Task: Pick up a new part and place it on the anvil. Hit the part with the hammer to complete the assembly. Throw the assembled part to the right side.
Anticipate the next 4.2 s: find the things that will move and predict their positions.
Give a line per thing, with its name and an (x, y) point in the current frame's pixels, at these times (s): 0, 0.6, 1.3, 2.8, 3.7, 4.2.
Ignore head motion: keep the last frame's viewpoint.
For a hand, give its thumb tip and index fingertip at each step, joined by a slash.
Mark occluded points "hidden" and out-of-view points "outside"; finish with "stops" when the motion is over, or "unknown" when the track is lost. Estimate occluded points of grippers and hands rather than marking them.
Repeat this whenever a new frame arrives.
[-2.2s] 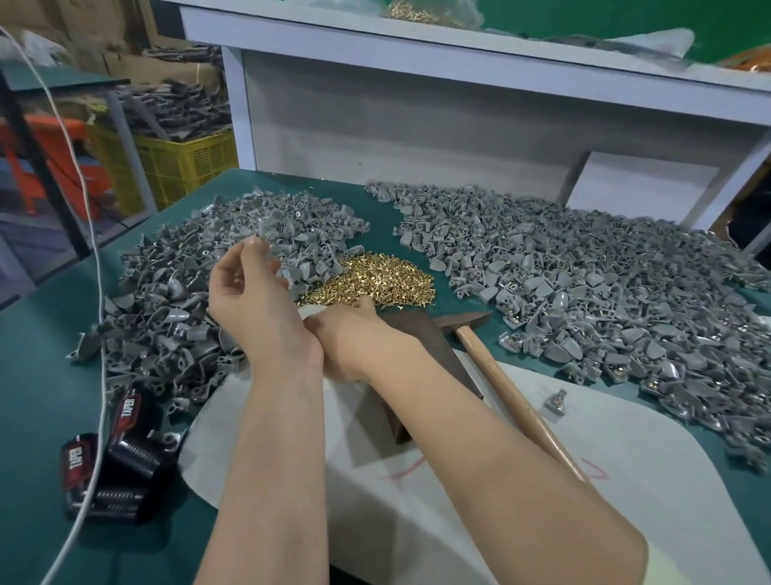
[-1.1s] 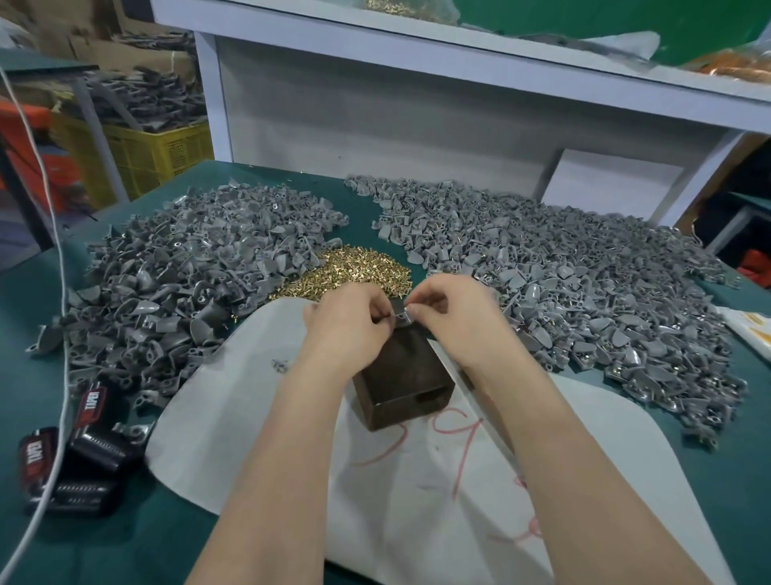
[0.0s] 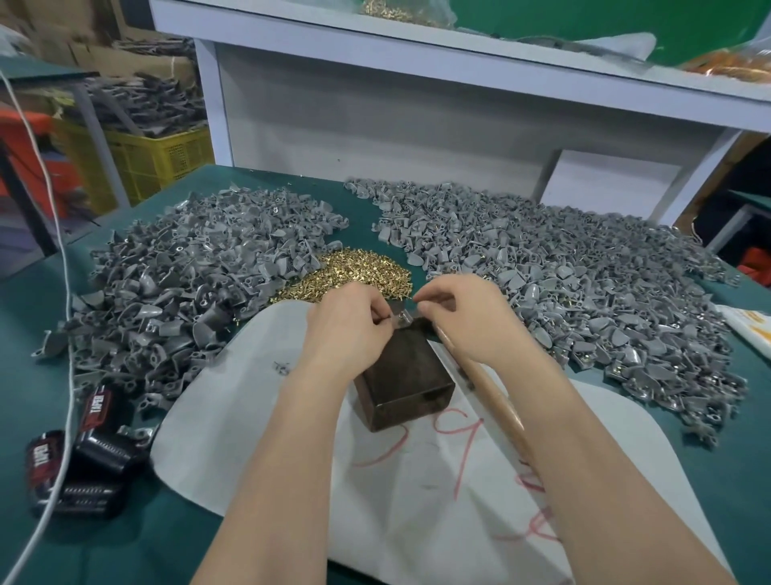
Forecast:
wooden-handled hammer: (485, 388) (487, 387) (489, 386) (520, 361) (481, 376) (481, 376)
small grey plastic part: (402, 318) (395, 317) (402, 318) (394, 321) (477, 227) hidden
left hand: (393, 316)/(394, 319) (394, 315)/(392, 321) (392, 315)/(392, 318) (388, 315)/(388, 320) (349, 254)/(344, 237) (225, 275)/(209, 260)
right hand: (418, 301)/(408, 297) (400, 300)/(400, 305) (447, 350)/(469, 354) (444, 326)/(422, 277) (447, 225)/(487, 199) (248, 292)/(256, 307)

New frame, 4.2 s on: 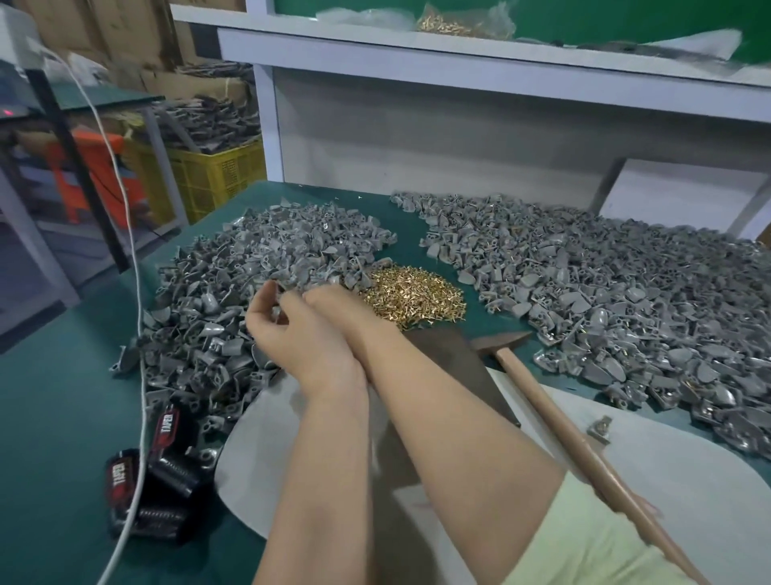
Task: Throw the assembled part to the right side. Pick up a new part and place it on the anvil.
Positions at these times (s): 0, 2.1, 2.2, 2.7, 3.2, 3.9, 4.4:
small grey plastic part: hidden (335, 247) (400, 258) (462, 343) (455, 342) stops
left hand: (285, 298)/(271, 282) (326, 252)/(327, 237) (389, 265)/(399, 256) (453, 336)/(461, 337) (451, 337)/(452, 336) (451, 338)/(450, 345) (451, 337)/(451, 343)
right hand: (303, 312)/(309, 326) (350, 276)/(339, 271) (421, 272)/(404, 267) (467, 336)/(460, 334) (462, 330)/(459, 334) stops

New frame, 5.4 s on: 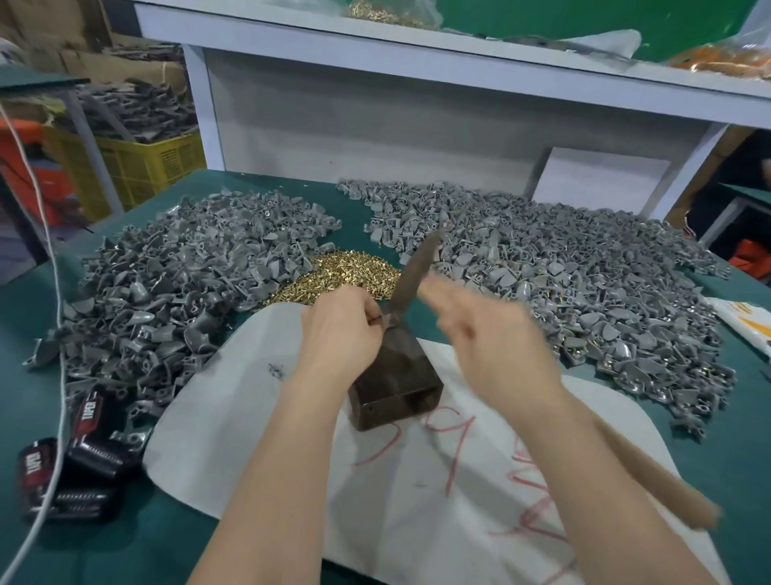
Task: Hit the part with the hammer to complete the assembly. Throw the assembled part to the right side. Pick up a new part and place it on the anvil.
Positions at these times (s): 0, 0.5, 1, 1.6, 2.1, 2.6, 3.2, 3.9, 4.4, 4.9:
wooden-handled hammer: (512, 362) (501, 285) (476, 356) (428, 326) stops
small grey plastic part: hidden hidden hidden hidden hidden (336, 254) (323, 249) (318, 244) (350, 258) (393, 317)
left hand: (379, 316)/(382, 318) (381, 313)/(379, 321) (381, 311)/(382, 312) (369, 266)/(369, 255) (223, 269)/(205, 243) (340, 261)/(339, 240) (322, 251)/(327, 236) (315, 247)/(310, 244) (342, 257)/(340, 258) (382, 313)/(385, 312)
right hand: (441, 308)/(420, 260) (462, 270)/(452, 214) (444, 316)/(448, 326) (423, 238)/(419, 230) (234, 279)/(236, 289) (337, 245)/(334, 252) (314, 282)/(315, 288) unknown

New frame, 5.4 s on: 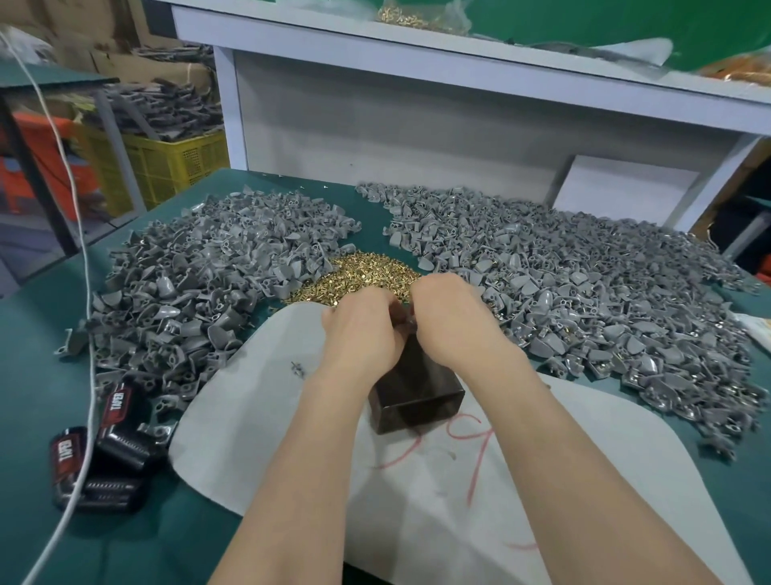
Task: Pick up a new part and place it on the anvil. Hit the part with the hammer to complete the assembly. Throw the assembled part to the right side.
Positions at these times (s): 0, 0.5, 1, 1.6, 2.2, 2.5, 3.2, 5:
wooden-handled hammer: hidden hidden hidden (497, 387) (546, 364) (545, 364) (532, 362) hidden
left hand: (399, 317)/(403, 320) (409, 315)/(405, 323) (403, 316)/(406, 319) (403, 318)/(409, 320) (397, 315)/(398, 318) (398, 317)/(398, 322) (399, 318)/(398, 319) (333, 244)/(327, 220)
right hand: (428, 302)/(419, 296) (412, 312)/(409, 316) (417, 311)/(412, 316) (457, 342)/(477, 346) (458, 300)/(447, 252) (460, 299)/(438, 251) (446, 318)/(431, 275) (345, 258)/(335, 248)

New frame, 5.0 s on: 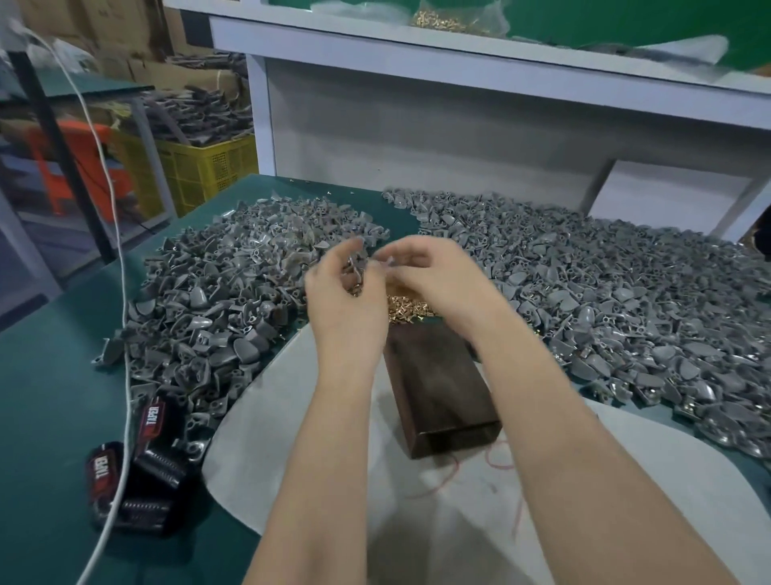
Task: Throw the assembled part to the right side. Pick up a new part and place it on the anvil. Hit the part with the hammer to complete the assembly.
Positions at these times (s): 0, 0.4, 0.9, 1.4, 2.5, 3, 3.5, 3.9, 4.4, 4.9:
wooden-handled hammer: hidden (514, 381) (514, 381) (514, 381) (514, 381) (514, 381) (524, 394) (531, 404) (541, 416) (573, 361)
small grey plastic part: (371, 262) (429, 278) (368, 258) (378, 261) (434, 328) (442, 333) (435, 330) (435, 328) (443, 333) (441, 333)
left hand: (368, 258)/(363, 233) (423, 279)/(428, 266) (361, 263)/(368, 250) (373, 268)/(375, 258) (421, 327)/(429, 325) (429, 327)/(434, 330) stops
right hand: (379, 271)/(369, 260) (430, 287)/(437, 281) (402, 311)/(407, 304) (394, 300)/(403, 288) (451, 313)/(442, 308) (464, 314)/(451, 310) (441, 317)/(438, 323) (438, 317)/(439, 321) (489, 360)/(509, 373) (501, 310)/(509, 308)

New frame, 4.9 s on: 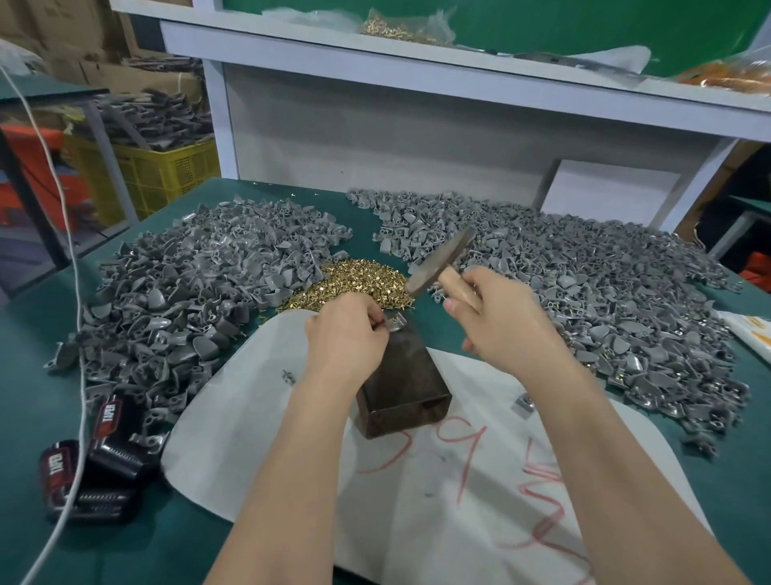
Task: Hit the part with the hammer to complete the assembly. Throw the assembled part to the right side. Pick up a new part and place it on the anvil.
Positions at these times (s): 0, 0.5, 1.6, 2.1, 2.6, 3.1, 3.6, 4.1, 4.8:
wooden-handled hammer: (506, 338) (510, 362) (481, 381) (481, 381) (481, 381) (481, 381) (481, 381) (481, 381) hidden
small grey plastic part: (395, 322) (391, 323) (407, 292) hidden hidden hidden hidden hidden hidden
small grey plastic part: hidden hidden hidden hidden (323, 261) (354, 265) (335, 270) (351, 274) (401, 320)
left hand: (384, 319)/(387, 318) (381, 318)/(384, 320) (390, 296)/(392, 287) (264, 283)/(253, 264) (299, 276)/(283, 250) (355, 271)/(355, 263) (339, 270)/(340, 253) (360, 274)/(358, 248) (398, 325)/(400, 319)
right hand: (447, 297)/(455, 295) (430, 298)/(424, 274) (407, 277)/(403, 281) (272, 291)/(270, 306) (329, 264)/(326, 265) (363, 252)/(354, 259) (368, 309)/(373, 299) (380, 274)/(380, 290) (409, 314)/(404, 317)

